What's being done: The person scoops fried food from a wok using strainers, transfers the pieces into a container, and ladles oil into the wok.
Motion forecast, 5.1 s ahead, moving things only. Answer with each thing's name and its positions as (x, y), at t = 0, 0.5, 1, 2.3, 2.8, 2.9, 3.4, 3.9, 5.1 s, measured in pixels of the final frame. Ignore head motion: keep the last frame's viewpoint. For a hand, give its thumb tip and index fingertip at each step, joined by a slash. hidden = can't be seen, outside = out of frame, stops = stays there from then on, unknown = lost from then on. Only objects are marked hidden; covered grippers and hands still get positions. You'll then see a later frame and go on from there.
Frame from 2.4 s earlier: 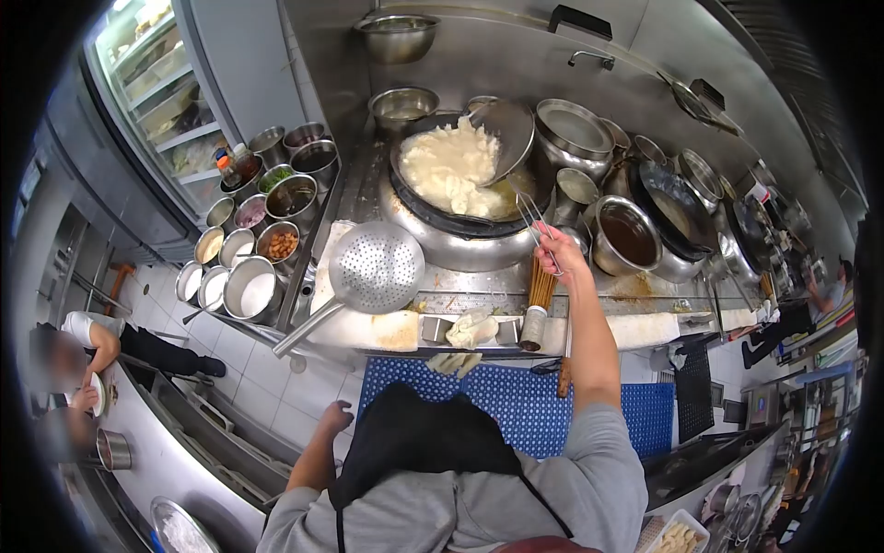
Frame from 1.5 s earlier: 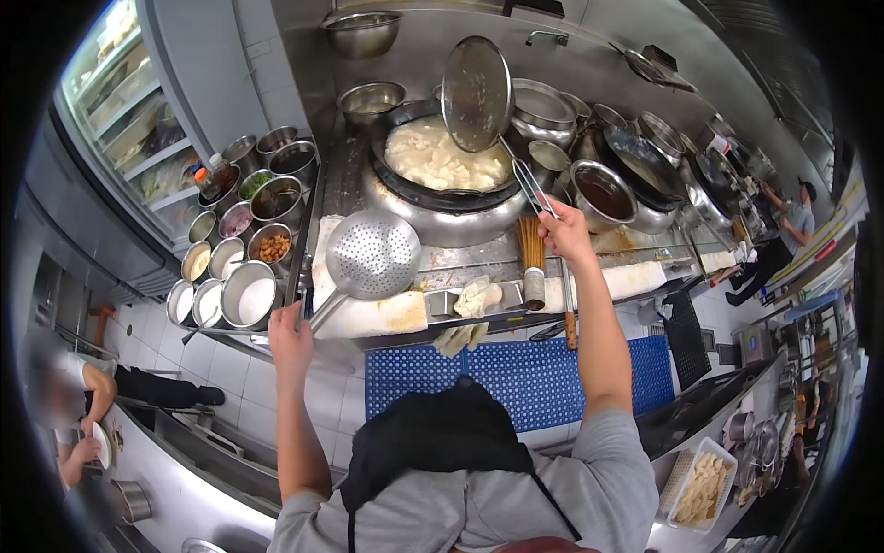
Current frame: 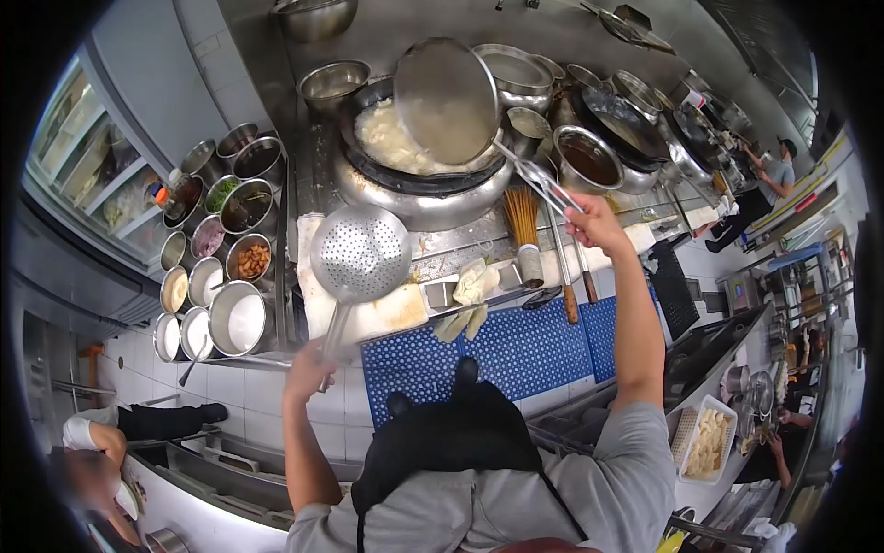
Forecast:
wire mesh strainer: (446, 101) (503, 87) (469, 121) (520, 101) (450, 81) (449, 93) (508, 62) (499, 127) (518, 83)
perforated steel skimmer: (360, 253) (362, 254) (364, 255) (369, 109) (431, 120) (426, 124) (429, 136) (400, 83) (387, 134)
heap of pale fried pieces: (394, 138) (394, 138) (425, 131) (498, 103) (445, 119) (438, 127) (445, 140) (421, 81) (400, 138)
left hand: (333, 365)/(329, 341) (350, 361)/(345, 344) (356, 366)/(356, 354) (394, 208)/(388, 198) (450, 172)/(448, 174) (444, 174)/(440, 176) (431, 195)/(428, 199) (400, 148)/(398, 155) (392, 212)/(385, 209)
right hand: (566, 212)/(556, 191) (541, 181)/(542, 171) (509, 206)/(501, 198) (541, 215)/(532, 202) (530, 230)/(523, 211) (533, 231)/(526, 212) (550, 199)/(549, 182) (518, 208)/(514, 194) (571, 217)/(563, 196)

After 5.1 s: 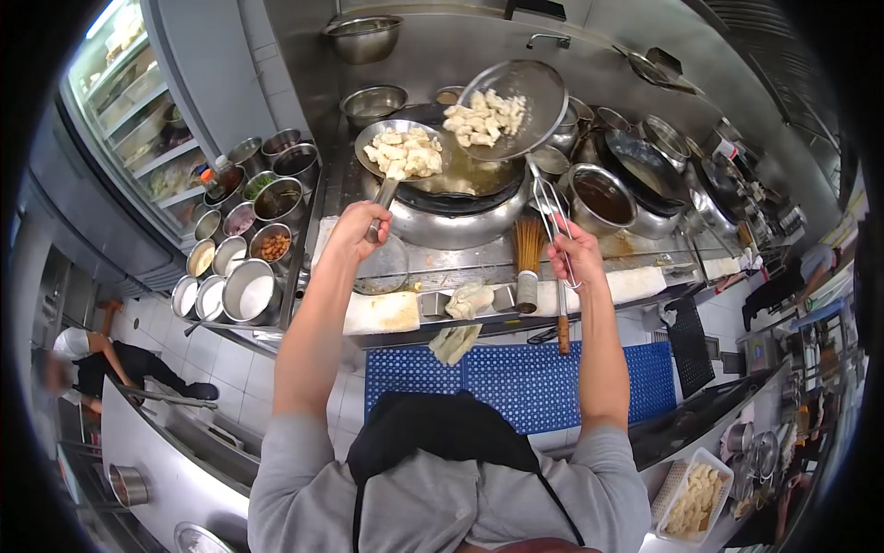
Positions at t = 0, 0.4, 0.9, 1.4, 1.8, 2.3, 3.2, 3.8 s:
wire mesh strainer: (511, 109) (454, 109) (442, 120) (486, 90) (523, 104) (479, 161) (491, 149) (446, 154)
perforated steel skimmer: (401, 151) (436, 155) (441, 158) (446, 153) (444, 143) (426, 104) (405, 108) (404, 107)
heap of pale fried pieces: (405, 152) (439, 151) (441, 157) (449, 150) (449, 140) (432, 101) (408, 105) (408, 103)
left hand: (388, 213)/(383, 210) (433, 200)/(428, 200) (428, 206)/(425, 206) (422, 209)/(419, 207) (411, 194)/(409, 197) (385, 157)/(384, 161) (367, 169)/(359, 167) (361, 171)/(357, 169)
right hand: (554, 236)/(550, 217) (524, 244)/(514, 219) (532, 240)/(522, 215) (541, 224)/(538, 203) (551, 198)/(550, 188) (522, 229)/(515, 221) (536, 221)/(528, 214) (514, 221)/(504, 217)

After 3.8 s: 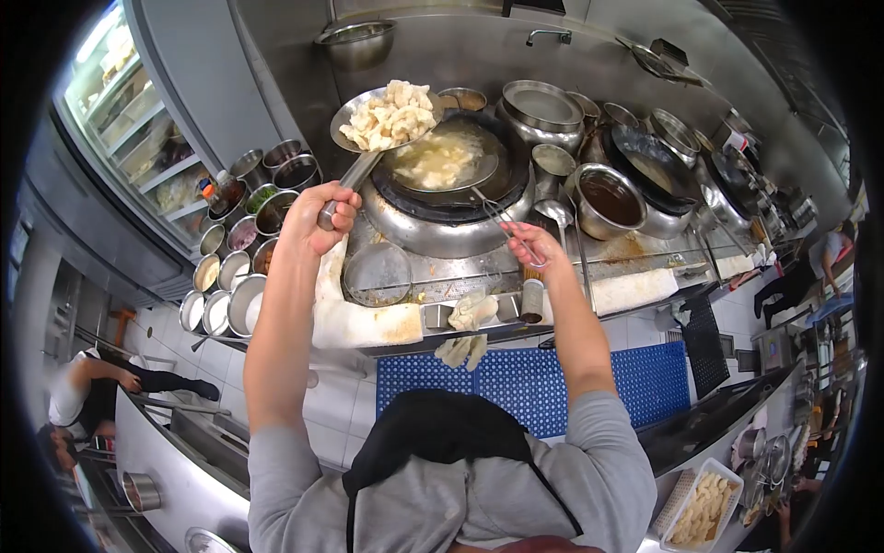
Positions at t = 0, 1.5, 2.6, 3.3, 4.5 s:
wire mesh strainer: (445, 160) (609, 194) stops
perforated steel skimmer: (387, 120) (439, 155) (456, 153) (458, 104) (416, 150)
steel ladle with wooden handle: (561, 235) (561, 235) (561, 235) (561, 235) (541, 256)
heap of pale fried pieces: (391, 116) (455, 155) (469, 158) (464, 105) (408, 149)
left hand: (346, 191)/(343, 188) (383, 236)/(384, 227) (390, 207)/(391, 206) (379, 162)/(376, 165) (377, 223)/(374, 209)
right hand: (515, 230)/(504, 225) (610, 281)/(608, 270) (593, 485)/(599, 483) (602, 475)/(600, 480) (529, 320)/(530, 311)

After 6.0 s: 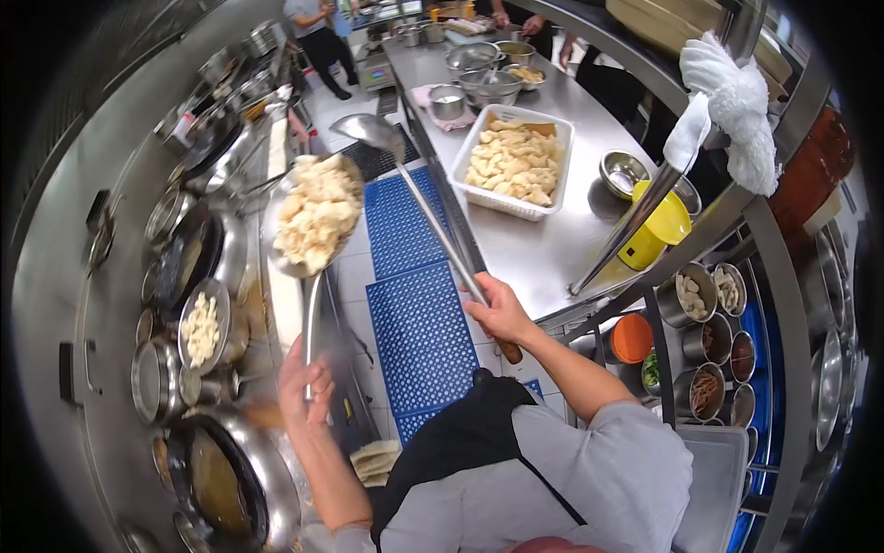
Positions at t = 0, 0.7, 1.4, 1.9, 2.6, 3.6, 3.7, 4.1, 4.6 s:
wire mesh strainer: (204, 326) (204, 326) (204, 326) (204, 326) (204, 326) (196, 327) (188, 326) (184, 334) (175, 350)
perforated steel skimmer: (315, 216) (513, 109) (495, 94) (455, 81) (149, 411) (197, 466) (202, 456) (184, 419) (190, 418)
steel ladle with wooden handle: (428, 218) (562, 184) (546, 163) (539, 197) (297, 351) (300, 408) stops
heap of pale fried pieces: (316, 210) (523, 129) (515, 156) stops
left hand: (316, 370)/(313, 332) (478, 201)/(474, 172) (463, 190)/(450, 154) (450, 187)/(433, 158) (254, 473)/(222, 468) (275, 515)/(256, 503) (274, 503)/(259, 492) (233, 439)/(231, 441) (241, 444)/(236, 444)
right hand: (467, 307)/(465, 294) (549, 231)/(552, 229) (550, 222)/(556, 211) (552, 281)/(557, 261) (375, 386)/(369, 389) (253, 363)/(243, 356) (255, 359)/(244, 351) (265, 347)/(252, 339) (271, 353)/(256, 348)

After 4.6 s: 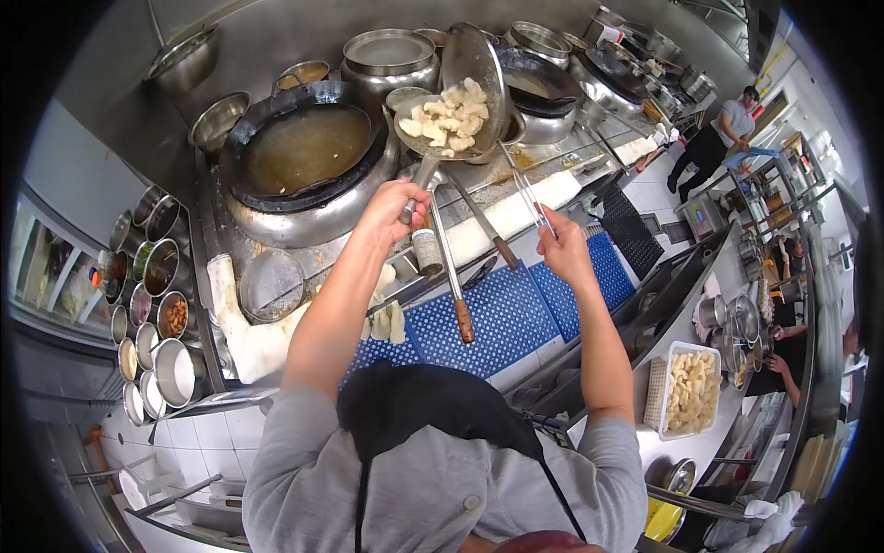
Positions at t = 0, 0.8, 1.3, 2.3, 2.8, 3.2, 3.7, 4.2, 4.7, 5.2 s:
wire mesh strainer: (472, 91) (466, 42) (471, 73) (480, 110) stops
perforated steel skimmer: (439, 127) (410, 164) (391, 193) (640, 280) (711, 362) (721, 364) (735, 341) (665, 236) (295, 131) (237, 277)
left hand: (424, 195)/(418, 187) (360, 277)/(365, 245) (340, 324)/(345, 287) (563, 329)/(581, 304) (652, 384)/(672, 360) (661, 378)/(688, 358) (666, 362)/(698, 341) (620, 326)/(626, 291) (350, 309)/(320, 269) (284, 377)/(268, 354)
right hand: (546, 230)/(542, 209) (517, 175)/(515, 154) (500, 180)/(501, 166) (568, 372)/(575, 365) (600, 421)/(602, 414) (614, 415)/(615, 408) (663, 415)/(666, 415) (670, 405)/(670, 414) (637, 353)/(637, 354) (458, 319)/(460, 307)

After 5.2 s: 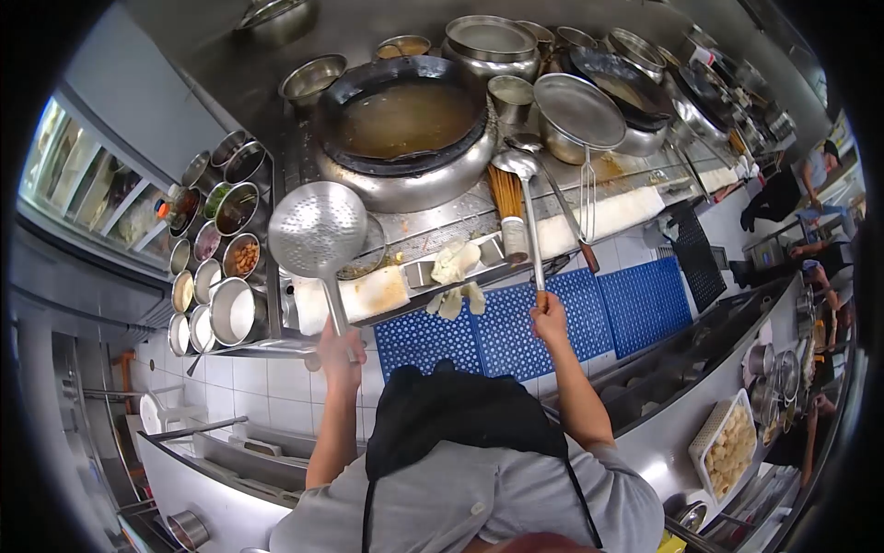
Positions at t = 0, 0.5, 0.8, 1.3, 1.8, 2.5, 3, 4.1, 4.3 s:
wire mesh strainer: (579, 111) (579, 111) (580, 111) (506, 26) outside (270, 23) stops
perforated steel skimmer: (318, 229) (346, 243) stops
steel ladle with wooden handle: (532, 229) (532, 219) (532, 219) (532, 219) (532, 219) (532, 219) (533, 221) (482, 136) (460, 126)
crumpled off-white cloth: (454, 261) (454, 261) (454, 261) (454, 261) (454, 261) (457, 258) (458, 256) (363, 401) (351, 414)
left hand: (353, 334)/(339, 309) (305, 352)/(298, 335) (295, 341)/(282, 327) (363, 414)/(362, 409) (321, 400)/(320, 394) (327, 404)/(330, 395) (446, 265)/(437, 241) (367, 388)/(357, 393) (352, 407)/(347, 411)
right hand: (532, 311)/(537, 300) (570, 278)/(561, 282) (598, 229)/(586, 230) (537, 146)/(529, 145) (267, 39)/(264, 45) (320, 175)/(311, 193) (542, 297)/(551, 282) (500, 199)/(499, 193) (469, 173)/(468, 166)

